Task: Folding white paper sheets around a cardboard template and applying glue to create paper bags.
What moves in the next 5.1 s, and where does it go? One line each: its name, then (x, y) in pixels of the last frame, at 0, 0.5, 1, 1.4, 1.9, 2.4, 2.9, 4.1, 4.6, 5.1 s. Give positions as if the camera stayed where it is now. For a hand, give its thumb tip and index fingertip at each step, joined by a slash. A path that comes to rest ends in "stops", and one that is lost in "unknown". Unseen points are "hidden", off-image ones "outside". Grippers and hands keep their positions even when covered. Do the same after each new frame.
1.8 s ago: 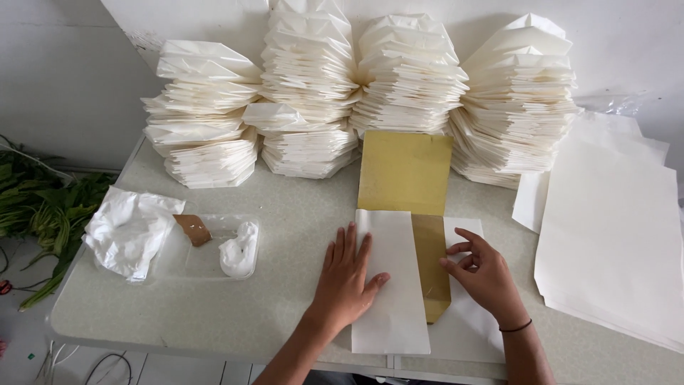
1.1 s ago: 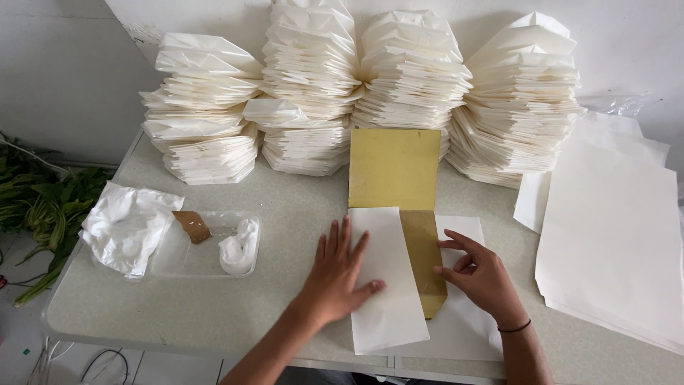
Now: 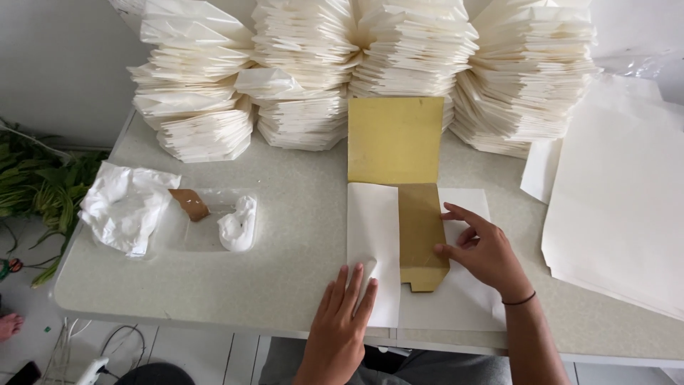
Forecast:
white paper sheet: (389, 260) (409, 310) (390, 263) (391, 264) (390, 263) (389, 265) (392, 263) (391, 264) (392, 266) (396, 269)
left hand: (355, 312)/(376, 281) (331, 314)/(315, 268) (385, 308)/(397, 288) (392, 235)/(375, 198) (384, 250)/(377, 203) (390, 258)/(384, 205) (391, 259)/(388, 207) (351, 314)/(354, 328) (402, 317)/(405, 273) (397, 318)/(400, 271)
right hand: (438, 248)/(443, 208) (438, 246)/(445, 206) (439, 245)/(442, 211) (437, 248)/(446, 211) (433, 261)/(438, 209) (440, 253)/(442, 213) (431, 276)/(438, 214) (410, 271)/(393, 235) (409, 274)/(392, 241) (412, 273)/(399, 238)

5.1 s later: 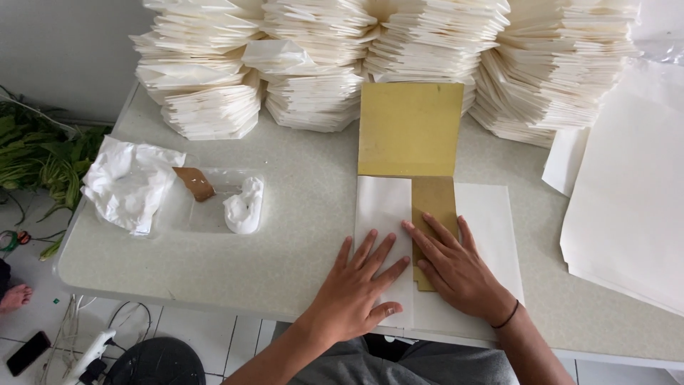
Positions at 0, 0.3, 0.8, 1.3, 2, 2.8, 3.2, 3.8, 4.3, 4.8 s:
left hand: (403, 307)/(408, 259) (391, 271)/(397, 234) (391, 244)/(384, 197) (391, 241)/(384, 196) (393, 244)/(387, 199) (370, 332)/(390, 284) (355, 307)/(377, 289) (351, 323)/(378, 282) (388, 260)/(398, 221) (389, 258)/(401, 221)
right hand: (421, 262)/(408, 225) (418, 261)/(410, 221) (420, 263)/(422, 216) (418, 266)/(420, 217) (405, 219)/(402, 174) (398, 215)/(399, 171) (400, 214)/(397, 172) (402, 210)/(397, 171) (398, 211)/(398, 172) (491, 262)/(561, 241)

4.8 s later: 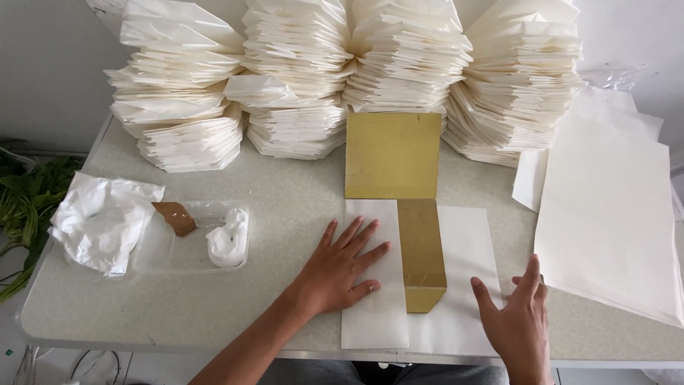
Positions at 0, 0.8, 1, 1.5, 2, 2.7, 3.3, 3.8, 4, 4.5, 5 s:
left hand: (379, 283)/(388, 245) (379, 281)/(387, 243) (377, 280)/(385, 241) (396, 342)/(400, 296) (376, 342)/(394, 304) (390, 338)/(396, 326) (389, 344)/(394, 330) stops
right hand: (476, 281)/(536, 256) (391, 312)/(405, 277) (437, 268)/(464, 223) (424, 250)/(436, 208) (422, 249)/(434, 208) (416, 251)/(427, 209) (398, 238)/(400, 198) (403, 232)/(411, 195) (405, 234)/(413, 196) (389, 248)/(391, 208) (388, 245)/(389, 205)

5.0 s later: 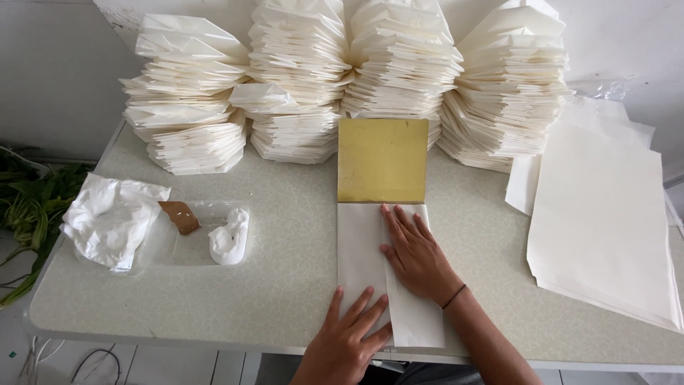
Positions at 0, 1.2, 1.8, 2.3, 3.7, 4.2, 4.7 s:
left hand: (381, 340)/(390, 331) (369, 247)/(370, 216) (374, 351)/(380, 294) (362, 330)/(367, 328) (376, 326)/(381, 301) (388, 338)/(391, 311) (382, 315)/(383, 316)
right hand: (383, 245)/(384, 206) (392, 232)/(397, 198) (394, 232)/(400, 198) (395, 233)/(400, 199) (374, 260)/(378, 217) (373, 258)/(376, 215) (380, 254)/(379, 214)

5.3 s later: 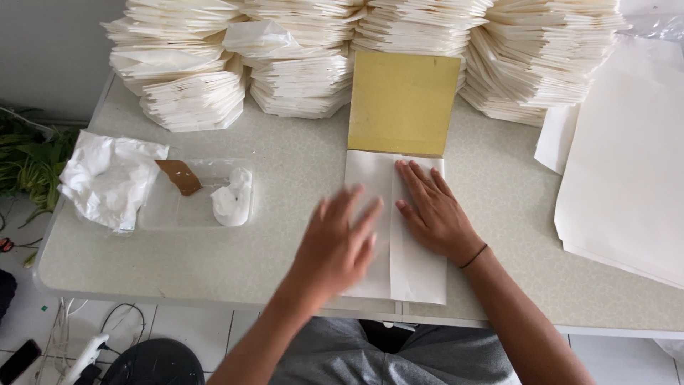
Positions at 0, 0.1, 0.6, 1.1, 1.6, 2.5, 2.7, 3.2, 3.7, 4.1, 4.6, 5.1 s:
left hand: (369, 236)/(380, 201) (377, 191)/(365, 158) (391, 204)/(385, 167) (392, 204)/(387, 166) (395, 211)/(399, 176) (393, 216)/(401, 182) (393, 215)/(401, 181) (374, 194)/(401, 187) (381, 200)/(401, 187) (383, 205)/(396, 186) (379, 195)/(397, 183) (379, 198)/(397, 184)
right hand: (397, 204)/(397, 165) (397, 204)/(399, 165) (400, 197)/(407, 159) (390, 203)/(398, 158) (389, 203)/(403, 154) (392, 344)/(405, 269) outside/(409, 310) (328, 315)/(329, 243) (368, 340)/(372, 309) (381, 315)/(389, 276) (375, 307)/(367, 256) (368, 310)/(364, 256)

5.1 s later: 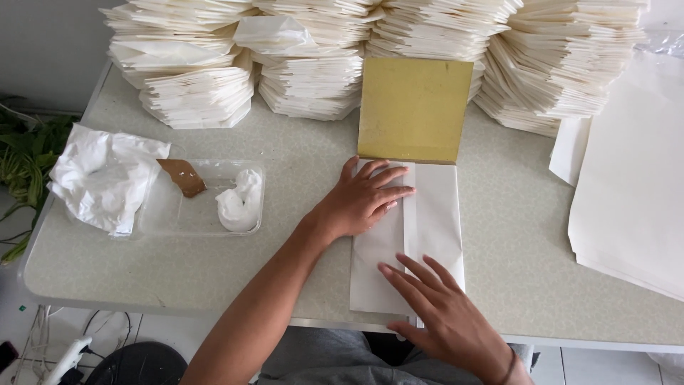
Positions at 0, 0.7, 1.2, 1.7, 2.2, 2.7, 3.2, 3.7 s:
left hand: (392, 205)/(411, 192) (393, 209)/(411, 192) (395, 212)/(401, 189) (404, 230)/(405, 188) (406, 231)/(410, 185) (409, 242)/(413, 193) (397, 340)/(416, 285) (398, 307)/(418, 267)
right hand: (386, 324)/(383, 268) (378, 368)/(375, 341) (494, 307)/(515, 312) (412, 279)/(405, 234) (430, 266)/(428, 224) (415, 198)/(409, 157) stops

